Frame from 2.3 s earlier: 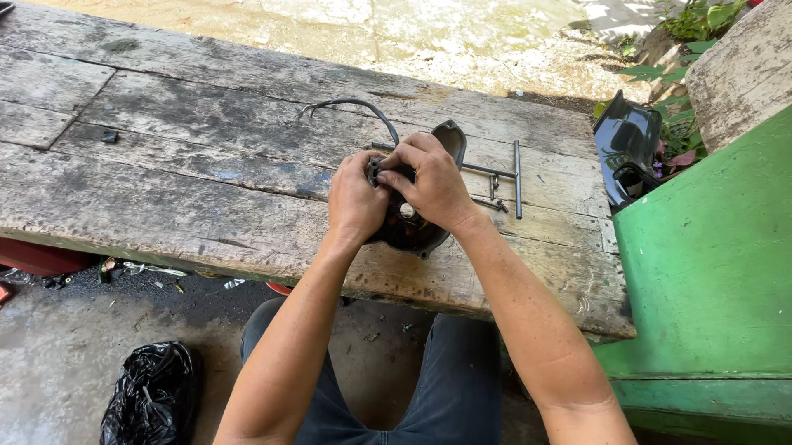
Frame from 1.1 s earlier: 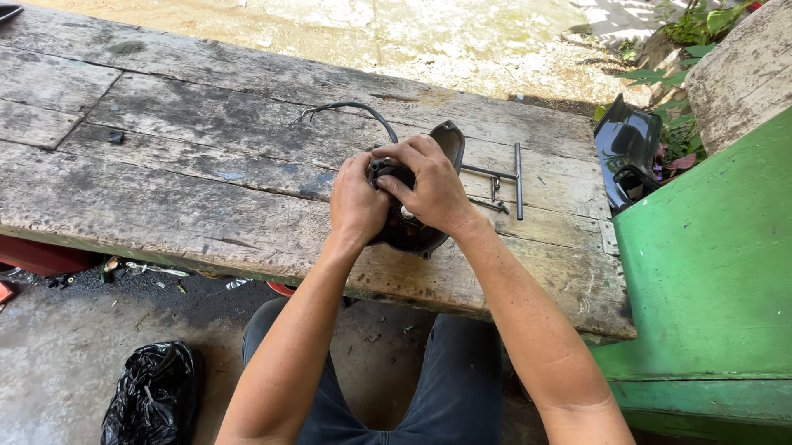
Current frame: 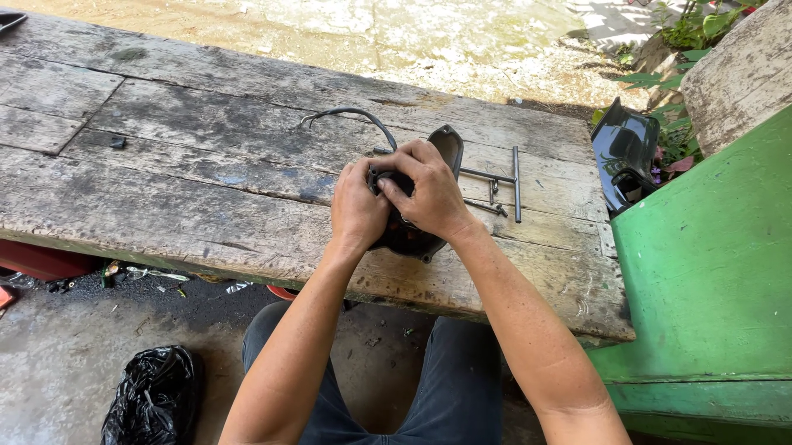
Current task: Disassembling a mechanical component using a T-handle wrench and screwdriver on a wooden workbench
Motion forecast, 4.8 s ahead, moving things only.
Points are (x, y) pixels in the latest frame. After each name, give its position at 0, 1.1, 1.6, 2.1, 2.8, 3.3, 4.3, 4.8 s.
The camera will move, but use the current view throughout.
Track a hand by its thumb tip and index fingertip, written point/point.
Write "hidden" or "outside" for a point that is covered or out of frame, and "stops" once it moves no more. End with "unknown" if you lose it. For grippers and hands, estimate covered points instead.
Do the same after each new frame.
right hand: (380, 182)/(377, 169) (384, 179)/(389, 174) (375, 177)/(383, 168) (374, 177)/(384, 169) (376, 180)/(379, 172) (402, 179)/(392, 159) (396, 180)/(392, 164) (379, 180)/(381, 173)

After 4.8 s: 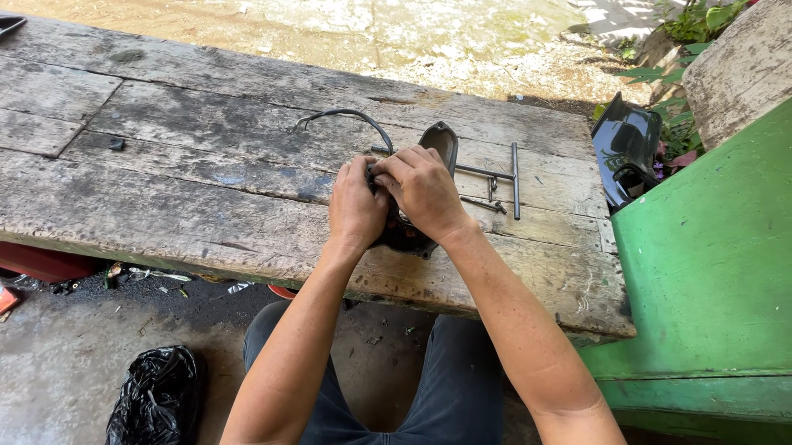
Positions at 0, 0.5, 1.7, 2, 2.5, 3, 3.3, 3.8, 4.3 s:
black stator cover with cable: (408, 201) (403, 200) (400, 203) (401, 204) (404, 195) (386, 176) (384, 173) stops
left hand: (379, 184)/(377, 165) (372, 186)/(371, 170) (382, 185)/(383, 166) (380, 194)/(380, 181) (385, 184)/(377, 157) (362, 165)/(355, 143) (362, 165)/(356, 143) (361, 162)/(356, 140) (361, 166)/(364, 143)
right hand: (376, 178)/(378, 172) (373, 180)/(374, 175) (382, 177)/(381, 172) (408, 180)/(405, 176) (429, 165)/(426, 163) (406, 157)/(403, 154) (403, 157)/(399, 155) (363, 165)/(359, 158) (359, 172)/(366, 166)

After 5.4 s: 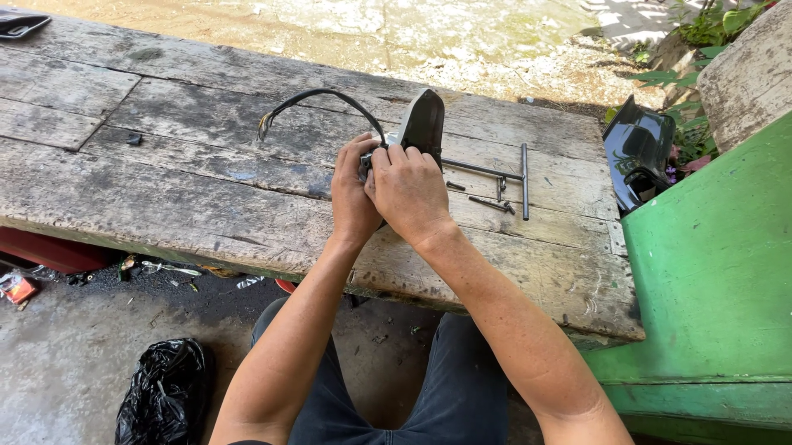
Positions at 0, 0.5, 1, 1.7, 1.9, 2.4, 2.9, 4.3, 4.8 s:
black stator cover with cable: (398, 166) (398, 165) (401, 166) (404, 163) (404, 163) (400, 163) (405, 165) (374, 161) (362, 156)
left hand: (375, 166)/(378, 142) (372, 166)/(377, 141) (378, 167)/(380, 141) (380, 169)/(376, 140) (380, 172)/(376, 142) (374, 171)/(372, 142) (380, 175)/(378, 146) (345, 156)/(328, 139) (336, 153)/(318, 138)
right hand: (371, 175)/(383, 165) (371, 167)/(381, 175) (372, 172)/(385, 178) (375, 177)/(386, 173) (371, 175)/(385, 181) (379, 179)/(386, 171) (374, 179)/(386, 181) (484, 175)/(487, 168) (483, 177)/(492, 172)

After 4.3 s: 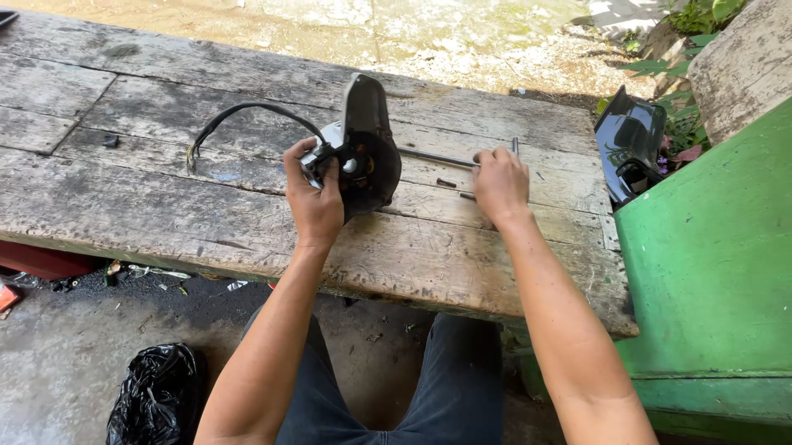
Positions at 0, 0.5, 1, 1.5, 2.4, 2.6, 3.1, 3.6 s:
black stator cover with cable: (359, 161) (346, 155) (341, 154) (338, 150) (339, 151) (340, 154) (330, 145) (336, 136)
metal T-handle wrench: (468, 164) (461, 164) (442, 163) (469, 190) (405, 229) (414, 232) (424, 210) (429, 198)
long steel bolt: hidden hidden (415, 217) (379, 184) hidden hidden hidden hidden
left hand: (329, 156)/(310, 139) (319, 153)/(299, 138) (312, 151)/(290, 134) (316, 145)/(294, 128) (311, 157)/(296, 134) (309, 165)/(298, 141) (303, 165)/(290, 134) (306, 150)/(295, 118)
right hand: (474, 171)/(477, 164) (473, 173)/(482, 168) (465, 186)/(459, 180) (502, 235)/(492, 206) (444, 271)/(432, 225) (460, 267)/(436, 253) (495, 203)/(465, 221) (460, 218)/(453, 198)

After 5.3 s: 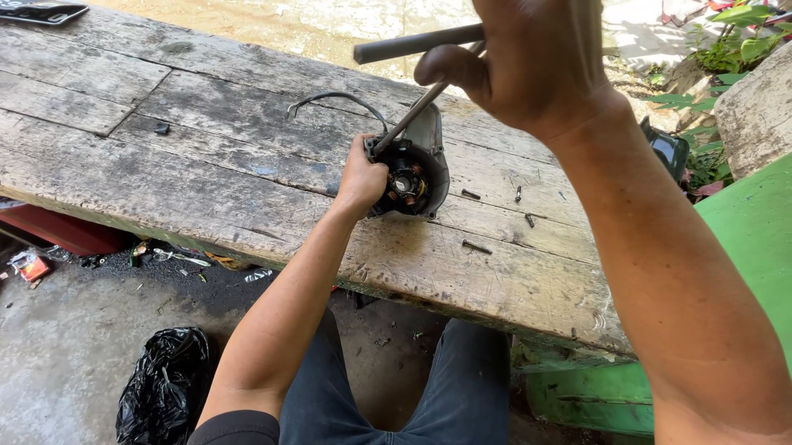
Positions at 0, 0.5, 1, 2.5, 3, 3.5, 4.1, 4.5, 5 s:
black stator cover with cable: (407, 177) (408, 176) (408, 177) (405, 163) (432, 176) (436, 180) (434, 182) (406, 173) (359, 156)
metal T-handle wrench: hidden hidden (421, 82) (511, 198) (509, 212) (495, 182) stops
left hand: (377, 171)/(380, 140) (375, 176)/(382, 144) (378, 173)/(383, 142) (372, 175)/(365, 129) (405, 183)/(403, 143) (407, 189)/(396, 145) (411, 207)/(388, 164) (379, 201)/(355, 168) (345, 188)/(320, 170)

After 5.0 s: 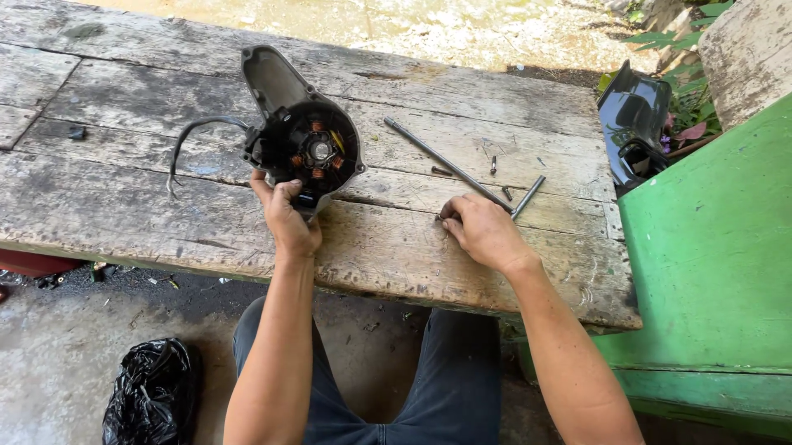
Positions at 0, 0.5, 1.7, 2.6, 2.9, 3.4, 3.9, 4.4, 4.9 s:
black stator cover with cable: (307, 143) (269, 143) (346, 151) (365, 147) (371, 149) (390, 154) (394, 159) (398, 161) (399, 167)
metal T-handle wrench: (463, 176) (463, 176) (463, 176) (467, 176) (494, 167) (530, 172) stops
long dark bolt: (444, 219) hidden hidden hidden hidden (503, 182) stops
long steel bolt: hidden (345, 155) (445, 147) (502, 160) stops
short dark bolt: (441, 172) (435, 164) hidden (471, 142) (471, 142) (471, 142) (474, 150) (496, 172) (488, 168)
left hand: (295, 183)/(264, 164) (262, 188)/(225, 175) (326, 193)/(291, 166) (345, 185)/(309, 145) (348, 187)/(314, 146) (361, 195)/(333, 149) (363, 195)/(341, 147) (367, 196)/(346, 148) (370, 199)/(348, 148)
right hand: (444, 223)/(448, 219) (435, 173)/(438, 163) (441, 153)/(438, 146) (471, 186)/(477, 182) (493, 182)/(501, 184) (515, 173)/(521, 168) (471, 160)/(470, 154) (486, 177)/(485, 162) (390, 169)/(386, 159)

